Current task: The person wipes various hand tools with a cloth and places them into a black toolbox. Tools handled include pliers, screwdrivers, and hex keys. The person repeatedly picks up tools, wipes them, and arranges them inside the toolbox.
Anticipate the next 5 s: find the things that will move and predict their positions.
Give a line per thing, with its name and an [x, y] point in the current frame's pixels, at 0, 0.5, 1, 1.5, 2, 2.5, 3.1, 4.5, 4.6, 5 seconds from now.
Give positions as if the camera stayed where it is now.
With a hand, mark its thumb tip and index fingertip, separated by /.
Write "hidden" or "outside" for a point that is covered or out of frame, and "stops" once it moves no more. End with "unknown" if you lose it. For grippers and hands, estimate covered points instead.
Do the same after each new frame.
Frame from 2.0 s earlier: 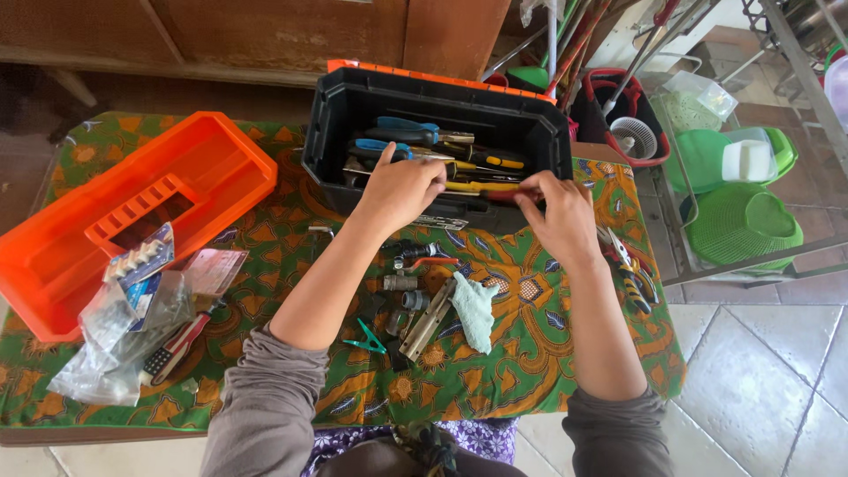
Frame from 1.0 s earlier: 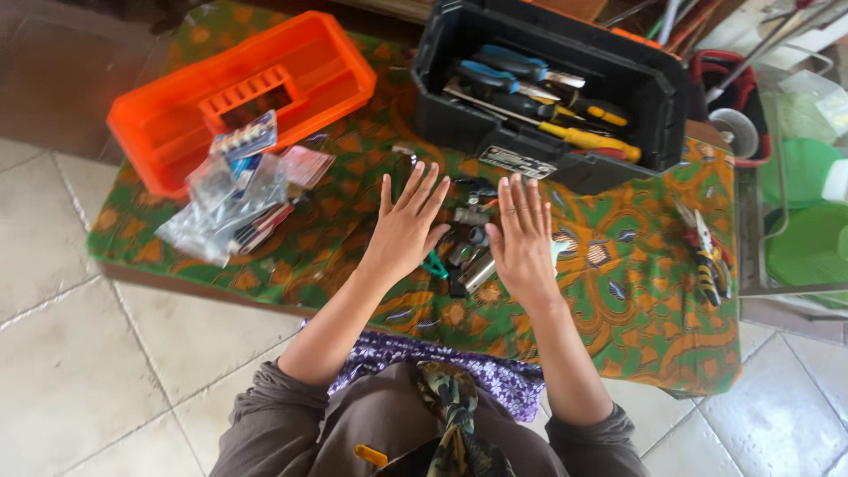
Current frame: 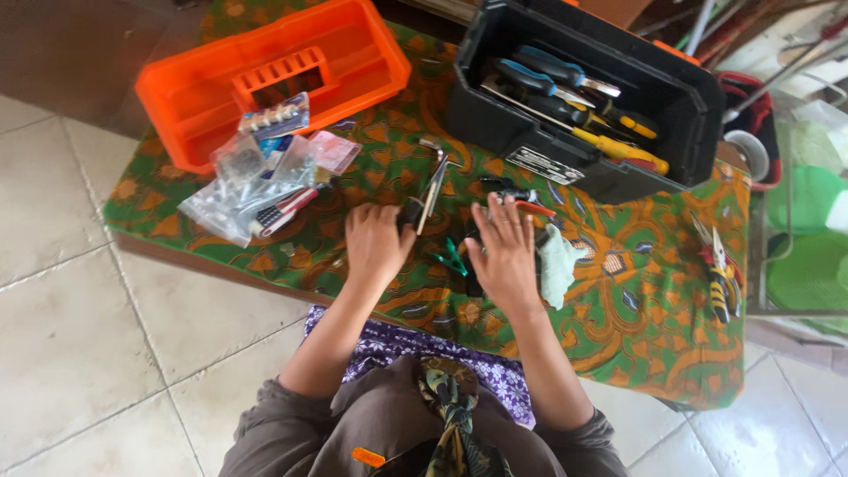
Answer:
pale green cloth: [556, 265] [558, 249] [600, 232] [526, 239] [552, 270] [552, 270] [521, 277] [649, 217] [599, 207] [626, 216]
screwdriver with black and yellow handle: [415, 209] [464, 225] [498, 248] [517, 248] [521, 241] [539, 209] [509, 182] [553, 237] [555, 240] [565, 243]
left hand: [408, 225]/[396, 211] [446, 236]/[443, 237] [495, 252]/[484, 242] [520, 255]/[509, 236] [514, 254]/[525, 237] [532, 223]/[508, 171] [525, 209]/[523, 185] [536, 260]/[542, 227] [543, 262]/[551, 229] [536, 265]/[550, 235]
right hand: [470, 239]/[478, 205] [542, 243]/[571, 243] [612, 237]/[621, 240] [551, 244]/[543, 225] [559, 244]/[564, 241] [563, 244]/[572, 235] [544, 264]/[551, 254] [671, 222]/[681, 205] [621, 227]/[629, 208] [647, 216]/[635, 204]

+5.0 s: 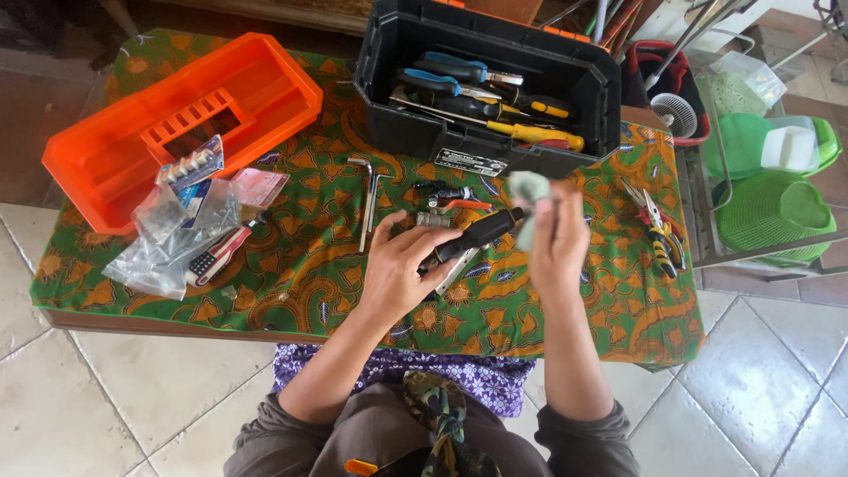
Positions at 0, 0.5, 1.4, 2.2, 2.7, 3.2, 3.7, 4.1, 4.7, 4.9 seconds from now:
pale green cloth: [529, 199] [516, 208] [483, 209] [508, 200] [507, 210] [476, 226] [474, 234] [467, 210] [476, 220] [461, 217]
screwdriver with black and yellow handle: [474, 236] [471, 221] [463, 238] [477, 221] [475, 208] [454, 203] [452, 211] [447, 219] [445, 211] [440, 215]
left hand: [453, 263]/[455, 232] [448, 244]/[445, 221] [457, 255]/[456, 231] [467, 248]/[460, 228] [464, 233]/[462, 201] [458, 227]/[449, 184] [452, 220]/[439, 190] [461, 241]/[460, 206] [452, 231]/[443, 197] [454, 241]/[449, 203]
right hand: [535, 196]/[527, 187] [514, 214]/[535, 199] [495, 215]/[494, 204] [510, 235]/[518, 203] [510, 246]/[517, 213] [477, 260]/[477, 228] [481, 250]/[483, 209] [476, 236]/[480, 195] [476, 237]/[481, 197] [470, 237]/[470, 198]

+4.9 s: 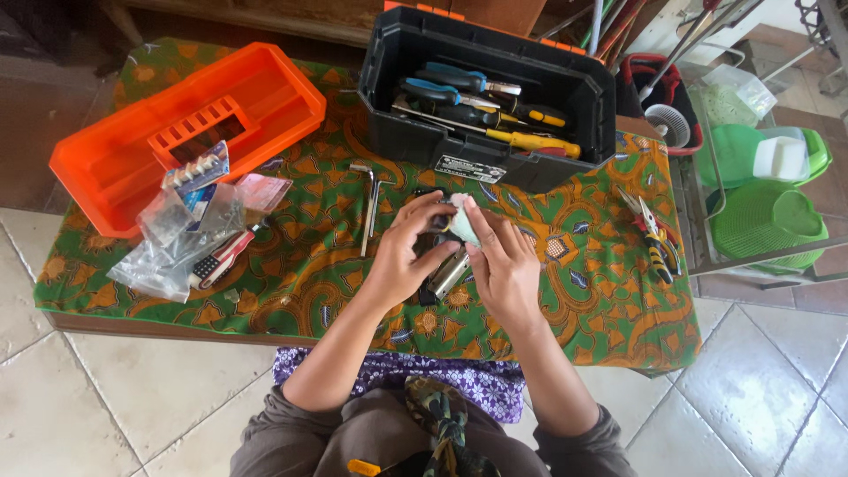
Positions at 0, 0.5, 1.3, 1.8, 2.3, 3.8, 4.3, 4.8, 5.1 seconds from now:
pale green cloth: [464, 221] [492, 233] [511, 226] [501, 232] [491, 237] [549, 230] [557, 224] [593, 232] [595, 254]
screwdriver with black and yellow handle: [443, 220] [457, 238] [465, 243] [458, 237] [450, 213] [505, 245] [520, 242] [555, 255] [566, 262]
left hand: [456, 245]/[451, 209] [460, 244]/[455, 221] [454, 255]/[454, 233] [448, 249]/[447, 232] [476, 241]/[471, 214] [478, 254]/[494, 233] [515, 249]/[518, 231] [546, 243]/[546, 234] [554, 279]/[551, 252]
right hand: [472, 241]/[473, 203] [498, 243]/[503, 223] [522, 231]/[528, 231] [512, 248]/[510, 221] [492, 253]/[499, 246] [564, 225]/[551, 225] [542, 241]/[549, 216] [588, 246]/[588, 232] [615, 243]/[608, 242]

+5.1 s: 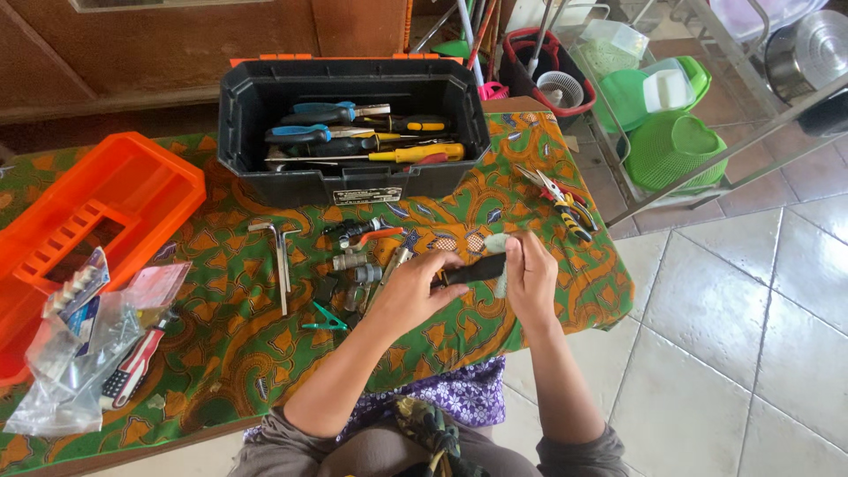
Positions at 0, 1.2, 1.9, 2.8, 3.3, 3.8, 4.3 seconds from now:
pale green cloth: [498, 254] [382, 277] [390, 262] [410, 249] [404, 263] [410, 266] [412, 264]
screwdriver with black and yellow handle: [473, 270] [371, 249] [356, 275] [371, 275] [375, 275] [372, 277] [375, 252]
left hand: [466, 291]/[457, 264] [385, 276]/[373, 258] [364, 293]/[347, 264] [369, 293]/[359, 271] [372, 298]/[371, 289] [370, 295]/[364, 269] [369, 272]/[342, 244]
right hand: [512, 239]/[507, 238] [392, 284]/[394, 242] [408, 259]/[402, 238] [424, 245]/[430, 244] [429, 261]/[420, 245] [430, 262]/[428, 253] [425, 264]/[431, 259]

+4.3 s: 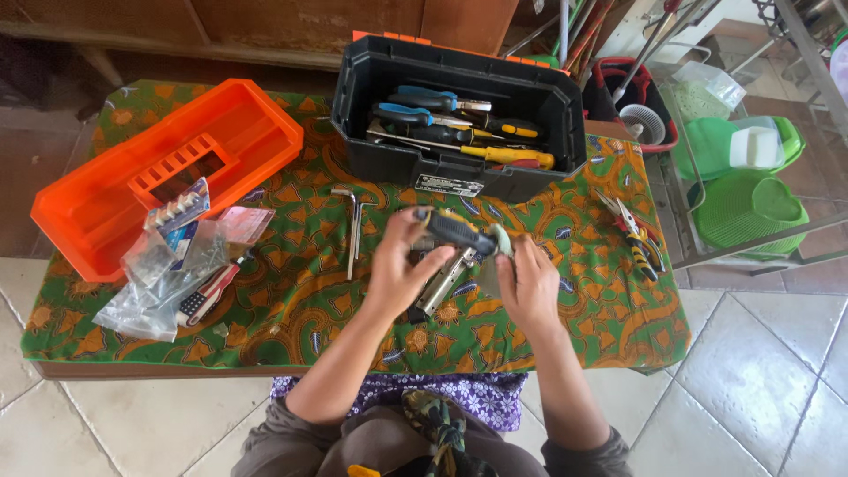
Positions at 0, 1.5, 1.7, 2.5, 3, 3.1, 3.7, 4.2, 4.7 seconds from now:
pale green cloth: [497, 252] [521, 222] [524, 231] [506, 226] [492, 231] [493, 229] [513, 258] stops
screwdriver with black and yellow handle: [461, 233] [478, 262] [481, 255] [496, 207] [447, 167] [435, 154] [495, 137] [506, 146] [489, 157]
left hand: [452, 250]/[431, 219] [462, 278]/[463, 253] [465, 272]/[466, 246] [490, 232]/[487, 208] [458, 191]/[462, 170] [447, 175]/[452, 159] [469, 146]/[480, 119] [485, 146]/[490, 131] [455, 149]/[447, 144]
right hand: [501, 256]/[508, 252] [524, 231]/[528, 219] [531, 232]/[536, 230] [493, 239]/[498, 210] [487, 251]/[493, 230] [492, 249]/[496, 227] [547, 188]/[558, 160] [527, 162]/[530, 135] [521, 151]/[521, 138]

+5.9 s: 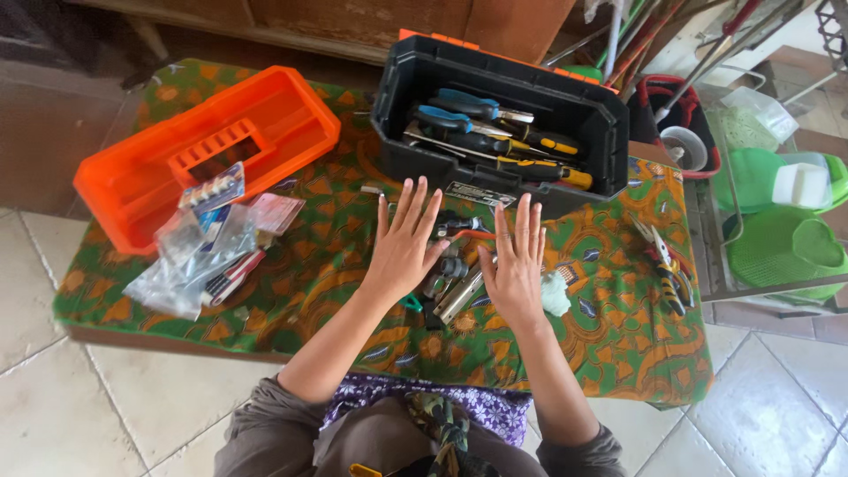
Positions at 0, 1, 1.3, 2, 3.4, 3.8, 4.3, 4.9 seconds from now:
pale green cloth: [554, 293] [554, 293] [554, 293] [554, 293] hidden [544, 271] [556, 247] [517, 243]
needle-nose pliers with yellow and black handles: [668, 272] [668, 272] [668, 272] [668, 272] [570, 254] [516, 260] [502, 265] [495, 271]
left hand: [448, 242]/[437, 190] [461, 290]/[457, 253] [510, 293]/[511, 256] [573, 285]/[580, 255] [574, 270]/[571, 239] [521, 271]/[514, 239] [510, 285]/[505, 251] [500, 289]/[497, 257]
right hand: [483, 244]/[499, 203] [487, 296]/[500, 262] [529, 296]/[548, 262] [635, 283]/[663, 266] [571, 283]/[578, 260] [539, 290]/[549, 263] [554, 268]/[568, 241] [528, 267]/[526, 238]

